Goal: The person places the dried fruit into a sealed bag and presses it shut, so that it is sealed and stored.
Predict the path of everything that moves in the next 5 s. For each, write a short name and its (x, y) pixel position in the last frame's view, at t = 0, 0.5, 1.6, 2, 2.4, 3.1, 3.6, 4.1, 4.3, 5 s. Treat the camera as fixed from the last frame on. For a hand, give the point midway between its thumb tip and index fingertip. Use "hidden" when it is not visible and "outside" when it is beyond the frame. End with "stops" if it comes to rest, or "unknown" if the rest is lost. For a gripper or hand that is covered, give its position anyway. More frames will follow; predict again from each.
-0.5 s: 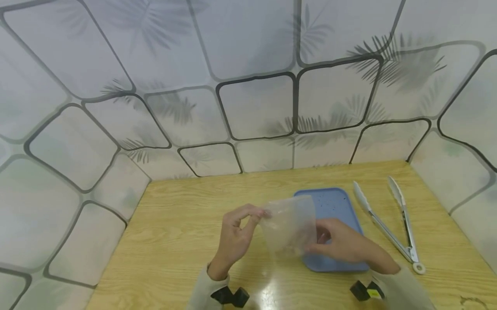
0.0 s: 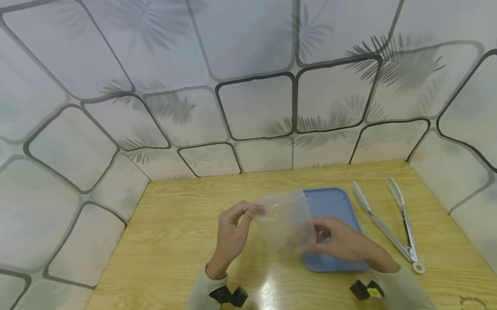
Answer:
clear zip bag with dried fruit: (286, 222) (284, 222) (276, 221) (280, 226) (292, 230) (294, 236) (293, 237) (290, 237) (289, 239) (291, 243)
left hand: (259, 210) (259, 211) (248, 203) (258, 208) (269, 215) (277, 221) (277, 222) (280, 224) (280, 226) (286, 232)
right hand: (302, 242) (300, 233) (306, 251) (306, 255) (305, 247) (309, 217) (308, 220) (300, 226) (299, 227) (294, 234)

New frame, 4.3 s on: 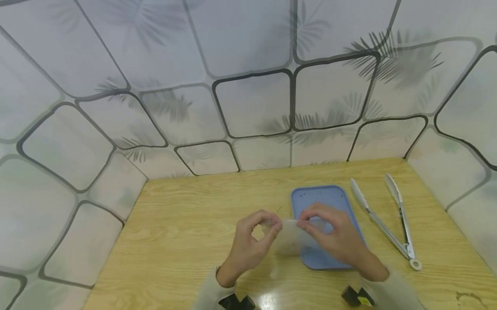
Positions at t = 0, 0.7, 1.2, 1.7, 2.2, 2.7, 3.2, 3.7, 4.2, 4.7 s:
clear zip bag with dried fruit: (289, 237) (290, 241) (291, 244) (291, 247) (291, 250) (291, 254) (288, 262) (283, 277) (278, 255) (276, 240)
left hand: (280, 225) (286, 230) (290, 235) (290, 239) (281, 241) (272, 249) (260, 259) (253, 260) (249, 227) (252, 212)
right hand: (298, 225) (294, 232) (292, 235) (292, 239) (300, 241) (310, 247) (317, 256) (316, 255) (298, 222) (294, 208)

